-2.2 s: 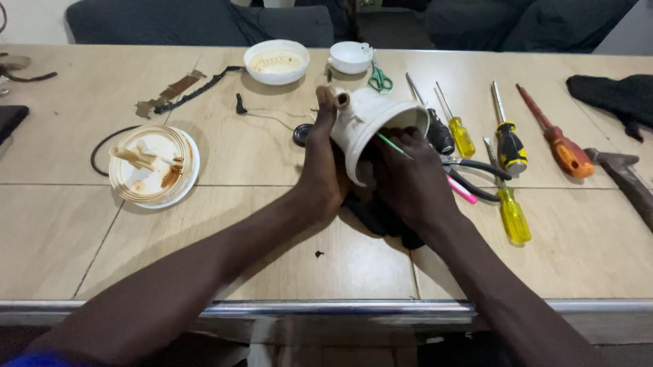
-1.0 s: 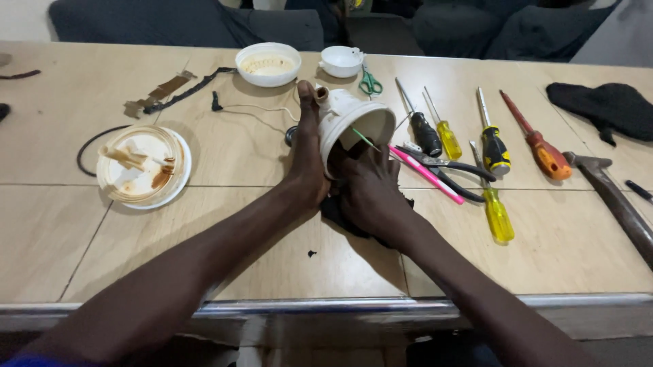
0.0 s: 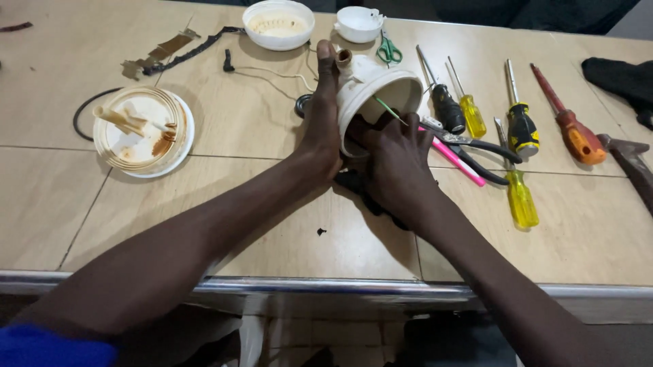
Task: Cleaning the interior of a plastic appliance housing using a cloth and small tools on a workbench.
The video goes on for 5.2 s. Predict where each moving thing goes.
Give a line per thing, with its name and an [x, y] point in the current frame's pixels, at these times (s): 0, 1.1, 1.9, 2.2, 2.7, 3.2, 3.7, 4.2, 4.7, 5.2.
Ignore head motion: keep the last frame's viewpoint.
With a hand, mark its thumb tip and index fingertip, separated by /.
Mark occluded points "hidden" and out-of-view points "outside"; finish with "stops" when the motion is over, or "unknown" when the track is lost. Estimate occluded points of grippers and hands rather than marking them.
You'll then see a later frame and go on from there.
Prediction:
black cloth: [362, 192] [361, 190] [355, 185] [352, 185] [377, 178] [363, 171] [363, 182] [374, 165] [375, 177] [393, 172]
left hand: [319, 48]/[367, 52] [329, 45]/[374, 48] [324, 43]/[370, 51] [324, 40]/[371, 47] [337, 44]/[377, 47] [337, 49]/[365, 42] [335, 46]/[369, 46] [335, 42]/[383, 46] [334, 39]/[383, 42] [345, 25]/[398, 54]
right hand: [339, 176]/[353, 150] [353, 181]/[345, 155] [336, 178]/[352, 152] [340, 179]/[347, 142] [385, 182]/[378, 137] [381, 163]/[373, 130] [369, 194]/[343, 141] [385, 172]/[367, 114] [376, 171]/[373, 153] [421, 152]/[397, 113]

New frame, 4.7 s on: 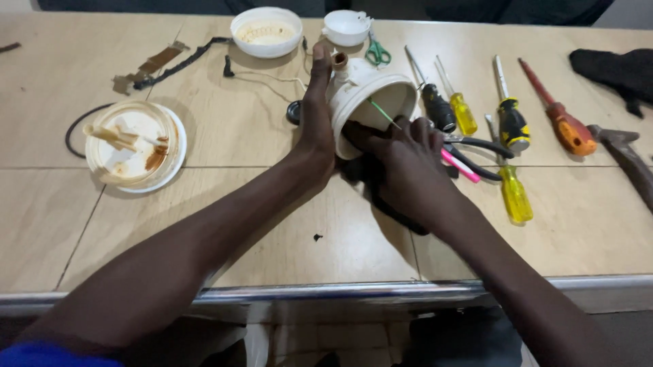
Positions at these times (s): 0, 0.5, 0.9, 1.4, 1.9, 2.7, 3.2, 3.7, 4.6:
black cloth: [368, 180] [385, 175] [384, 165] [405, 156] [419, 188] [417, 179] [446, 140] [396, 166] [365, 168]
left hand: [318, 48]/[367, 47] [327, 34]/[382, 59] [323, 33]/[373, 59] [334, 34]/[371, 68] [340, 34]/[370, 65] [320, 45]/[351, 60] [315, 41]/[364, 59] [323, 40]/[376, 53] [328, 39]/[368, 64]
right hand: [369, 175]/[365, 156] [412, 154]/[385, 116] [385, 151]/[393, 92] [434, 119]/[439, 115] [427, 116]/[436, 142] [419, 231]/[429, 196] [491, 102]/[508, 107] [397, 126]/[409, 105] [359, 173]/[329, 137]

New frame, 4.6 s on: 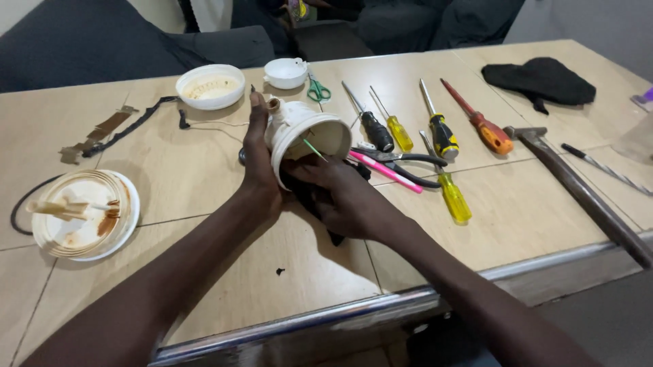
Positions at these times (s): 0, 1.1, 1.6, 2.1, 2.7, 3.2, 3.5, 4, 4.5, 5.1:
black cloth: [314, 198] [360, 178] [367, 173] [357, 182] [343, 204] [394, 185] [382, 186] [383, 188] [309, 175] [348, 187]
left hand: [256, 93]/[300, 107] [250, 90]/[296, 100] [254, 91]/[302, 106] [252, 82]/[303, 98] [257, 89]/[302, 104] [255, 99]/[309, 114] [258, 93]/[301, 109] [258, 89]/[309, 105] [256, 98]/[306, 105] [256, 108]/[301, 107]
right hand: [310, 204]/[276, 176] [314, 204]/[302, 186] [325, 198]/[310, 189] [321, 223]/[296, 201] [336, 231]/[275, 180] [327, 182]/[320, 175] [316, 183]/[314, 179] [323, 208]/[312, 184] [326, 182]/[316, 170] [350, 139]/[346, 136]

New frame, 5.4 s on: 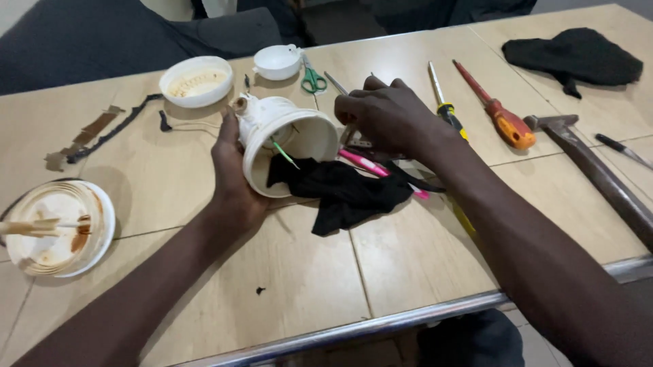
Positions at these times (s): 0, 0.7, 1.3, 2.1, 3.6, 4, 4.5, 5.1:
white plastic appliance housing: [286, 143] [286, 142] [291, 147] [290, 139] [293, 139] [295, 135] [303, 139] [299, 132]
black cloth: [342, 191] [342, 191] [342, 191] [320, 187] [315, 176] [312, 180] [308, 202] [304, 202]
thin metal rod: hidden hidden [385, 134] [302, 148] hidden hidden hidden hidden
right hand: [353, 127]/[350, 126] [366, 122]/[361, 120] [353, 91]/[345, 94] [333, 177]/[323, 174] [331, 172]/[319, 163] [333, 183]/[316, 167] [298, 181]/[280, 176] [302, 180]/[284, 175]

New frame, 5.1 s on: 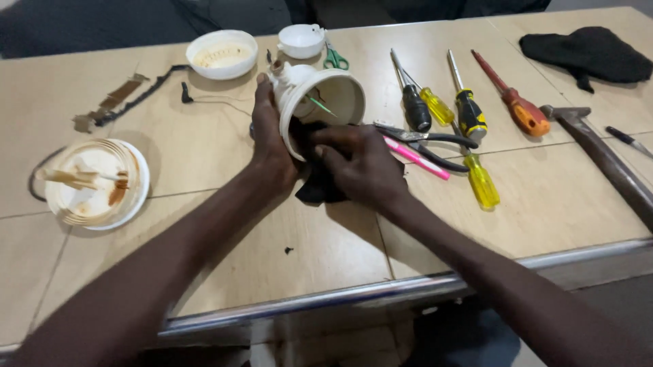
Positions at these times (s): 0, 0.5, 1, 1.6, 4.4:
white plastic appliance housing: [317, 106] [310, 93] [325, 110] [299, 101] [285, 99]
black cloth: [318, 173] [318, 166] [321, 160] [298, 165] [337, 173]
left hand: [262, 75]/[297, 84] [257, 63]/[300, 66] [247, 57]/[302, 85] [254, 84]/[278, 80] [223, 70]/[246, 66]
right hand: [321, 148]/[305, 142] [336, 152]/[318, 135] [338, 160]/[341, 153] [301, 143]/[284, 136] [387, 103]/[388, 90]

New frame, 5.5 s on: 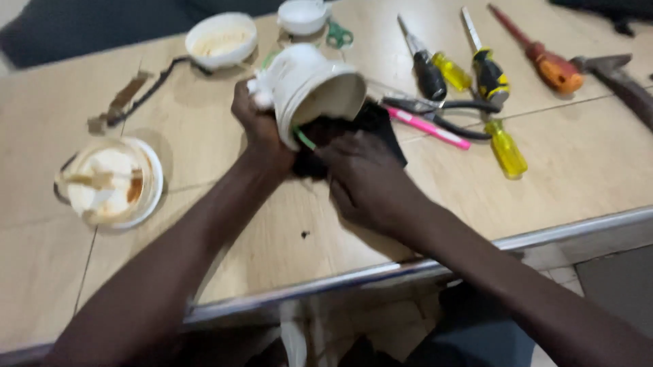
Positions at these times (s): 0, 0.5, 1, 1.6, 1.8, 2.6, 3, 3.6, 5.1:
white plastic appliance housing: [310, 92] [322, 92] [321, 91] [318, 89] [322, 96] [324, 96] [326, 95] [321, 99] [332, 125]
black cloth: [345, 133] [338, 125] [322, 141] [330, 126] [321, 141] [323, 140] [335, 141] [345, 128] [383, 153]
left hand: [265, 64]/[274, 80] [279, 68]/[291, 83] [273, 69]/[289, 79] [267, 74]/[288, 79] [267, 74]/[289, 77] [267, 70]/[294, 68] [267, 70]/[297, 65] [257, 77]/[290, 63] [312, 77]/[325, 58]
right hand: [331, 178]/[315, 151] [318, 166]/[343, 154] [331, 160]/[328, 157] [310, 172]/[324, 167] [330, 179]/[339, 169] [339, 173]/[334, 156] [354, 172]/[342, 152] [351, 159]/[347, 150] [378, 105]/[395, 104]

